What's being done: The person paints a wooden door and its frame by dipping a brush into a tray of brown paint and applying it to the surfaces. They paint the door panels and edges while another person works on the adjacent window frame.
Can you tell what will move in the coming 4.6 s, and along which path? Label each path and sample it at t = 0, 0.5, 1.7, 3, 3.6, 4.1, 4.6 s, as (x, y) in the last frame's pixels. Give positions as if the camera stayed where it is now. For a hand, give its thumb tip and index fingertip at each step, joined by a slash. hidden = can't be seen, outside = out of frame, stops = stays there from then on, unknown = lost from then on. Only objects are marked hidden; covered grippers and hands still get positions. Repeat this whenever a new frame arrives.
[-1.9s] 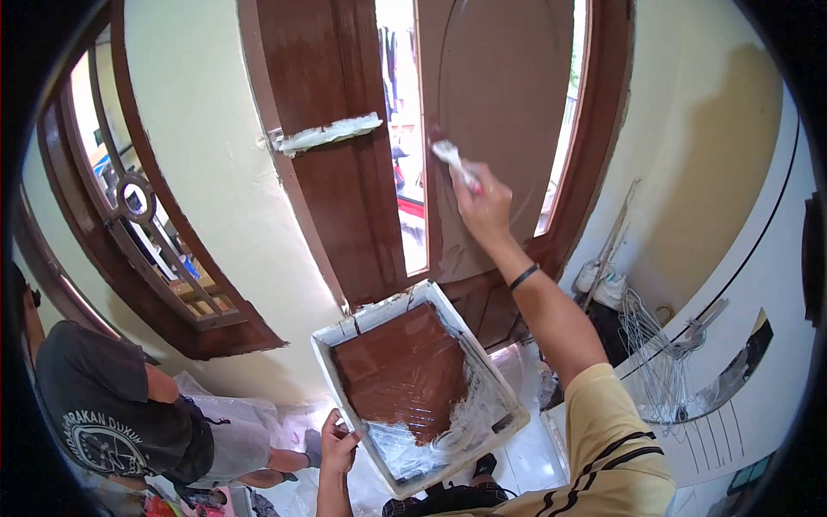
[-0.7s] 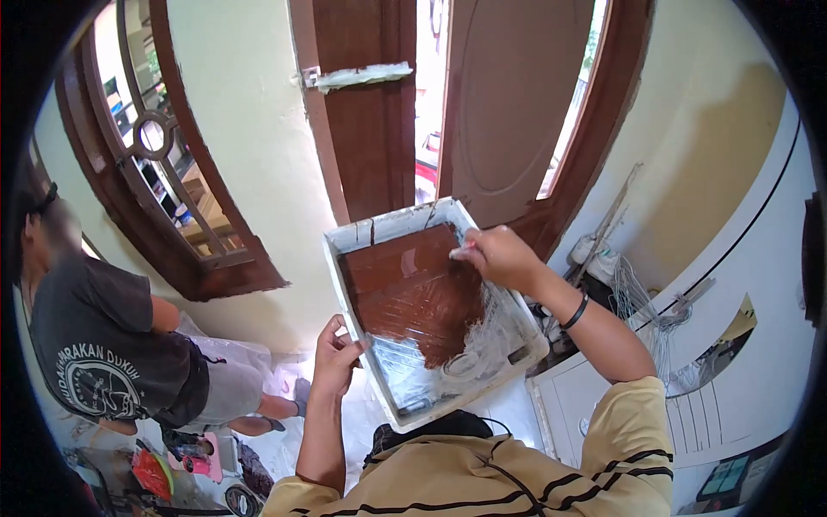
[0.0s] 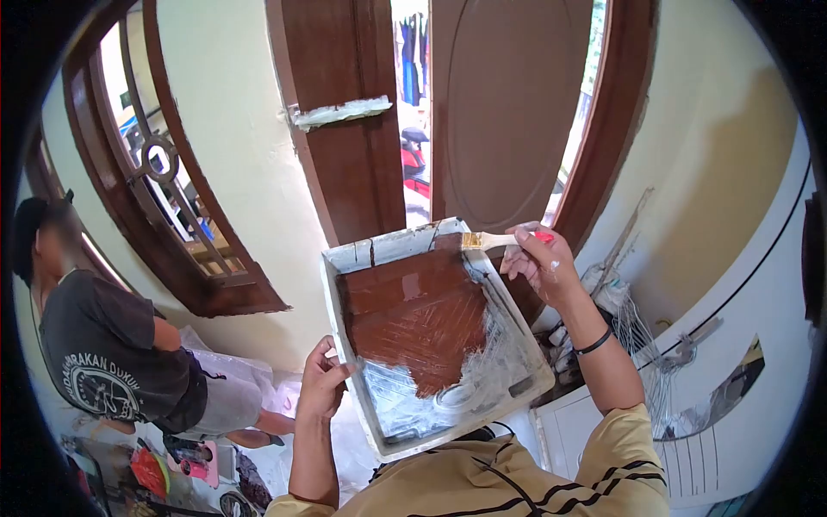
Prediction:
white paintbrush with red-tipped handle: (491, 240) (491, 168) (463, 139) (444, 287) (487, 255) (477, 153) (482, 182)
right hand: (522, 230)/(512, 232) (500, 160)/(500, 169) (468, 113)/(477, 128) (447, 281)/(457, 284) (519, 243)/(507, 245) (489, 138)/(488, 151) (490, 167)/(492, 181)

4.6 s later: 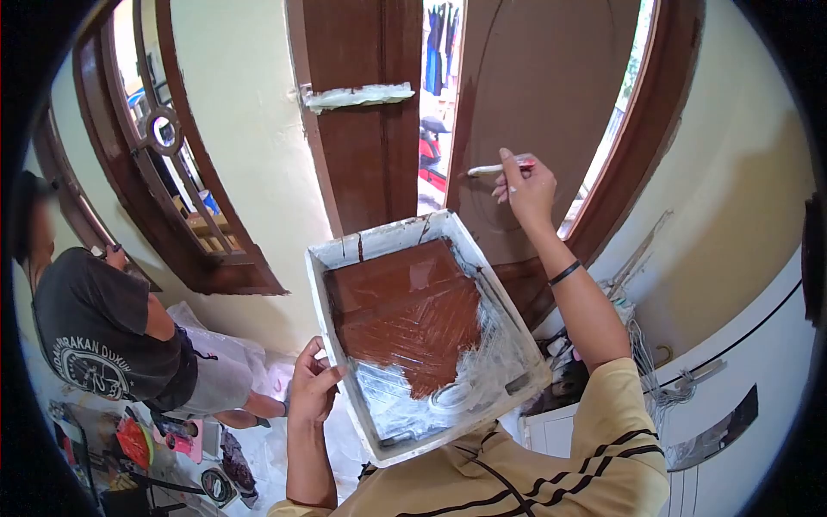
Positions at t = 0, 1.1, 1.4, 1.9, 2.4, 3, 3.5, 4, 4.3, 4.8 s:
white paintbrush with red-tipped handle: (494, 168) (484, 157) (499, 53) (483, 122) (495, 12) (475, 197) (460, 284) (454, 305) (441, 310) (446, 299)
right hand: (504, 152)/(505, 168) (491, 140)/(494, 157) (510, 30)/(511, 51) (488, 130)/(498, 131) (504, 6)/(507, 21) (485, 186)/(492, 196) (458, 286)/(475, 282) (462, 295)/(473, 303) (446, 314)/(461, 315) (457, 301)/(458, 303)

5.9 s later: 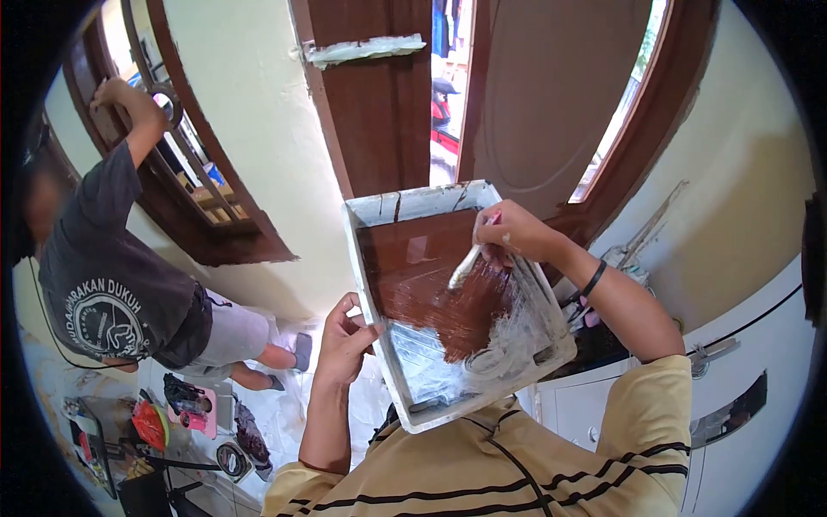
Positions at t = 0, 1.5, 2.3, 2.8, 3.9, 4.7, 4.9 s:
white rectangular paint tray: (452, 304) (458, 295) (457, 292) (458, 290) (468, 286) (479, 290) (485, 289)
white paintbrush with red-tipped handle: (468, 262) outside outside outside (528, 237) (572, 246) (587, 230)
left hand: (380, 330)/(372, 306) (380, 335)/(366, 311) (379, 332)/(364, 312) (379, 329)/(364, 307) (407, 279)/(413, 258) (414, 272)/(421, 254) (413, 267)/(423, 248)
right hand: (480, 237)/(482, 246) outside outside outside (534, 241)/(537, 241) (613, 252)/(600, 252) (628, 244)/(616, 239)

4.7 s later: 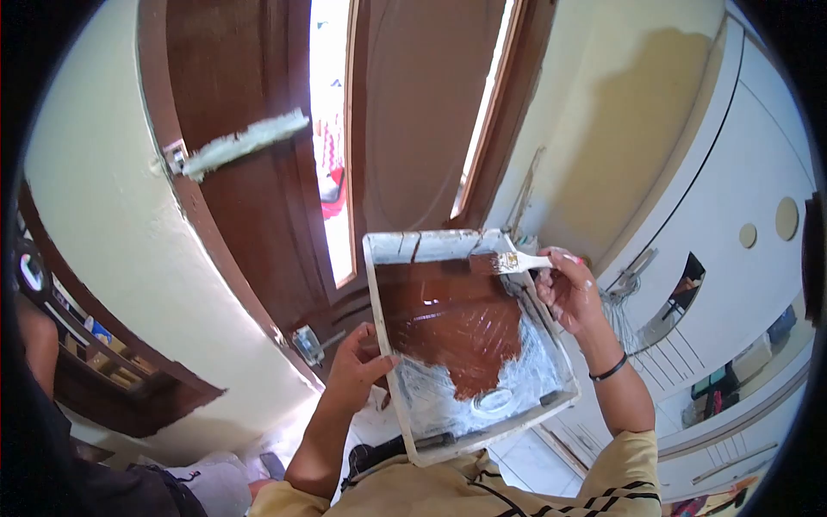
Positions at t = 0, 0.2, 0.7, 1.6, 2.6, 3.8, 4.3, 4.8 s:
white paintbrush with red-tipped handle: (521, 262) (536, 247) (484, 292) (531, 93) outside outside outside outside
right hand: (559, 252)/(546, 256) (577, 243)/(561, 243) (501, 292)/(489, 288) (584, 94)/(562, 102) outside outside unknown

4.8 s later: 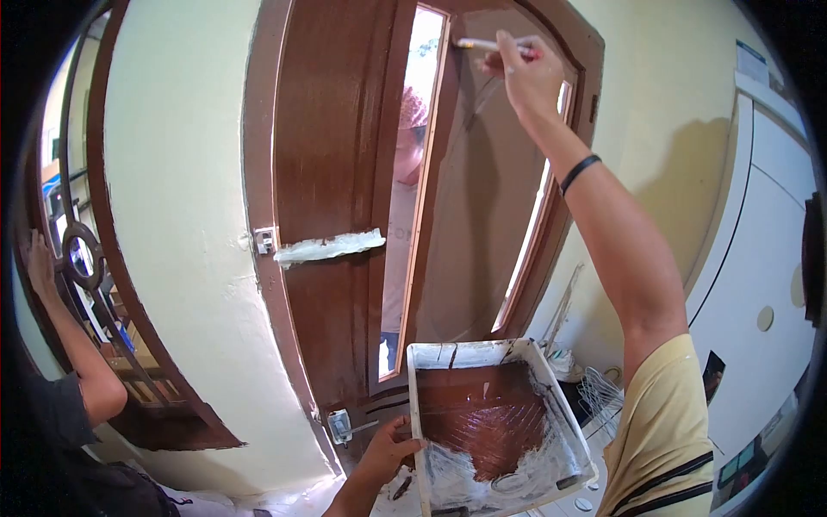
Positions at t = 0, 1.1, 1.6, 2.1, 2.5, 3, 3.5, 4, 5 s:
white rectangular paint tray: (491, 427) (494, 427) (493, 424) (495, 424) (495, 425) (497, 425) (493, 431) (488, 436) (493, 447)
white paintbrush with red-tipped handle: (488, 45) (506, 3) (497, 33) (503, 7) (511, 1) (509, 23) (522, 61) outside (528, 53)
left hand: (422, 441)/(420, 422) (425, 446)/(423, 427) (425, 442)/(422, 424) (425, 445)/(421, 427) (426, 448)/(422, 431) (427, 449)/(423, 430) (422, 452)/(418, 434) (417, 453)/(415, 434) (425, 481)/(421, 461)
right hand: (503, 36)/(502, 51) outside/(527, 6) (515, 12)/(513, 28) (515, 2)/(515, 11) outside/(527, 4) (523, 8)/(521, 18) (542, 57)/(540, 60) outside (544, 48)/(539, 58)

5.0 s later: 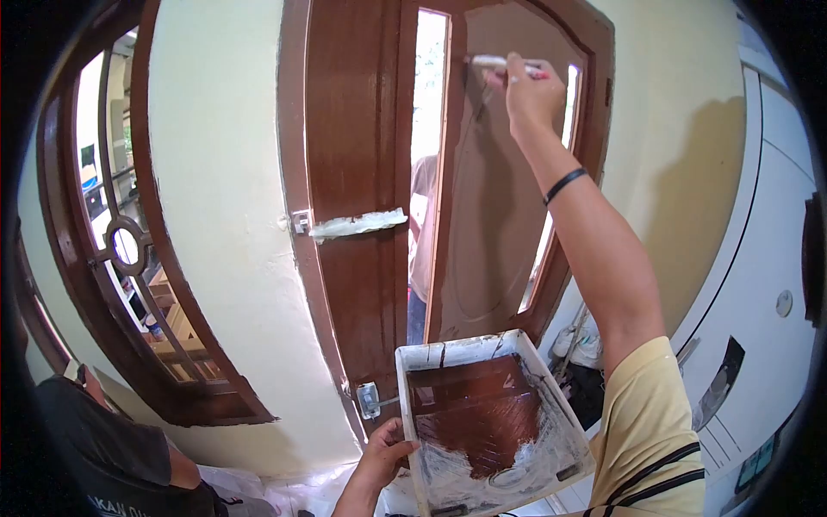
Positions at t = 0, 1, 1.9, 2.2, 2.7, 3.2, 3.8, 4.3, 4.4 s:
white rectangular paint tray: (486, 420) (486, 414) (491, 399) (494, 395) (502, 390) (512, 393) (516, 398) stops
white paintbrush with red-tipped handle: (499, 63) (487, 48) (498, 24) (534, 46) (510, 24) (540, 16) (530, 7) (601, 51) (588, 33)
left hand: (416, 445)/(416, 425) (419, 426)/(419, 410) (422, 417)/(423, 404) (427, 415)/(426, 403) (437, 418)/(432, 408) (442, 425)/(437, 414) (442, 428)/(435, 416) (430, 434)/(429, 416) (442, 430)/(436, 417)
right hand: (510, 57)/(510, 66) (501, 36)/(507, 42) (512, 18)/(512, 22) (539, 41)/(543, 44) (520, 18)/(517, 22) (553, 14)/(553, 18) (540, 6)/(541, 10) (606, 47)/(608, 54) (600, 35)/(602, 39)

